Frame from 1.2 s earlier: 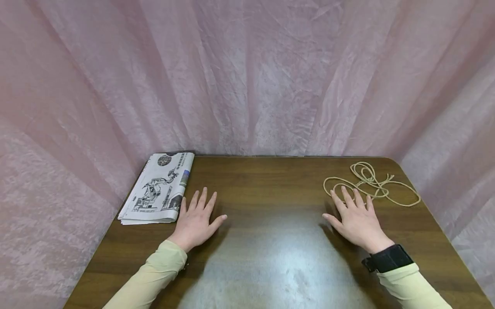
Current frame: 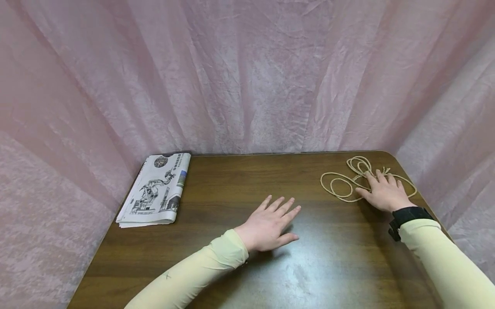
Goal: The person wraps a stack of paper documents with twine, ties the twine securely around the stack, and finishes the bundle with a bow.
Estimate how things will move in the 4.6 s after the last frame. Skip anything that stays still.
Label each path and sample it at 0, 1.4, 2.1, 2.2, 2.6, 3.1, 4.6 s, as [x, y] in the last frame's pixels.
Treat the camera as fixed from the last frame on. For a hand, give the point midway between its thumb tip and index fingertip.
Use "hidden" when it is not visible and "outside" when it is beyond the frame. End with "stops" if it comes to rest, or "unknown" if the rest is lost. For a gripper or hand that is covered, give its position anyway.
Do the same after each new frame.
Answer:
beige twine: [362, 175] [352, 182] [333, 195] [331, 197] [315, 207] [312, 211] [286, 216]
left hand: [296, 221] [303, 228] [296, 227] [295, 226] [287, 225] [268, 226] [206, 207]
right hand: [357, 179] [351, 185] [336, 196] [334, 198] [320, 207] [317, 209] [335, 208]

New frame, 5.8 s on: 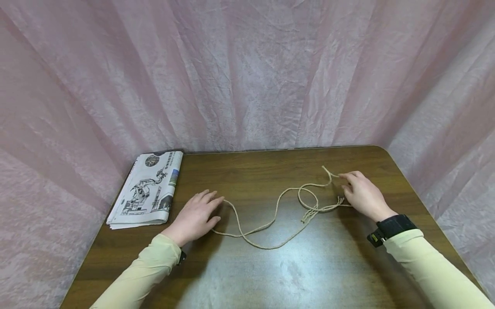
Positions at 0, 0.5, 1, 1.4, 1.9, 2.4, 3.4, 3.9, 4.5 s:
beige twine: [278, 201] [279, 199] [280, 198] [281, 201] [281, 201] [279, 206] [258, 209] [256, 202] [255, 202]
left hand: [219, 207] [245, 227] [255, 232] [268, 246] [264, 262] [236, 247] [183, 235] [172, 234] [255, 236]
right hand: [339, 181] [315, 203] [305, 225] [300, 223] [311, 201] [318, 202] [335, 203] [356, 212] [314, 199]

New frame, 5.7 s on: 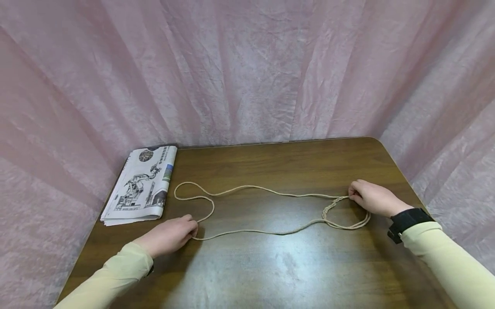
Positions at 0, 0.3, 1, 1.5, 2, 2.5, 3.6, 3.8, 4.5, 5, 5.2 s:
beige twine: [252, 186] [249, 180] [241, 171] [240, 171] [242, 172] [243, 179] [242, 178] [243, 176] [242, 179] stops
left hand: [191, 235] [187, 233] [193, 227] [272, 233] [257, 240] unknown
right hand: [347, 197] [350, 189] [353, 196] [315, 191] [332, 186] [367, 200] [305, 188] [306, 187] [338, 208] [324, 214] [326, 218]

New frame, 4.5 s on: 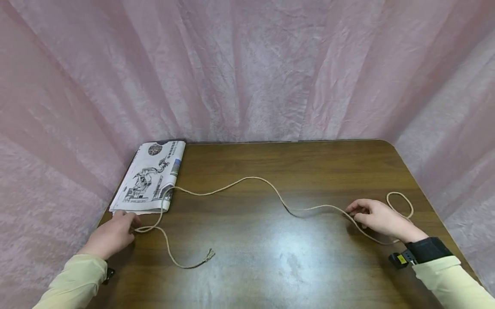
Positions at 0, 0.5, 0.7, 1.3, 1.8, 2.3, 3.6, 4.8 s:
beige twine: [249, 178] [249, 177] [247, 177] [248, 177] [251, 177] [257, 182] [256, 205] [263, 223]
left hand: [137, 227] [197, 259] [185, 248] [116, 223] [160, 211] [157, 216] [182, 224] [169, 225]
right hand: [347, 211] [332, 216] [334, 221] [336, 217] [343, 220] [355, 232] [351, 236] [359, 220]

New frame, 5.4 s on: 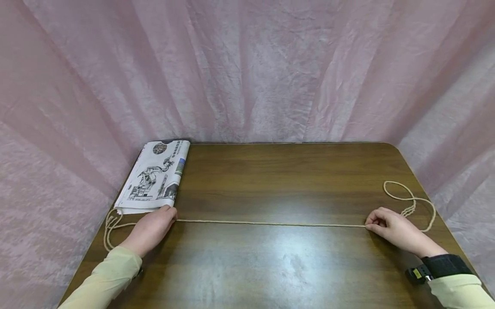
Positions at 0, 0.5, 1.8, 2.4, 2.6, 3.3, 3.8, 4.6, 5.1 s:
beige twine: [268, 224] [269, 219] [279, 205] [280, 206] [282, 207] [274, 208] stops
stack of folded newspapers: [154, 176] [154, 176] [154, 176] [154, 176] [154, 176] [154, 176] [155, 175] [192, 170] [199, 171]
left hand: [171, 220] [170, 216] [175, 205] [175, 206] [176, 206] [171, 186] [168, 198] [201, 190] [187, 175]
right hand: [362, 224] [360, 220] [359, 206] [376, 211] [379, 212] [332, 196] [268, 206] [267, 200] [246, 191]

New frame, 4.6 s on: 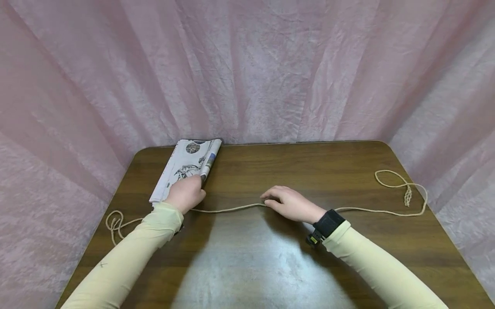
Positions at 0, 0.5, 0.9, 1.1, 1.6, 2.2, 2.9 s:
stack of folded newspapers: [187, 172] [194, 172] [193, 172] [194, 172] [201, 172] [210, 168] [219, 165]
left hand: [196, 191] [182, 176] [165, 177] [168, 179] [176, 181] [185, 175] [193, 170]
right hand: [261, 199] [240, 191] [225, 186] [222, 186] [220, 182] [221, 179] [233, 175]

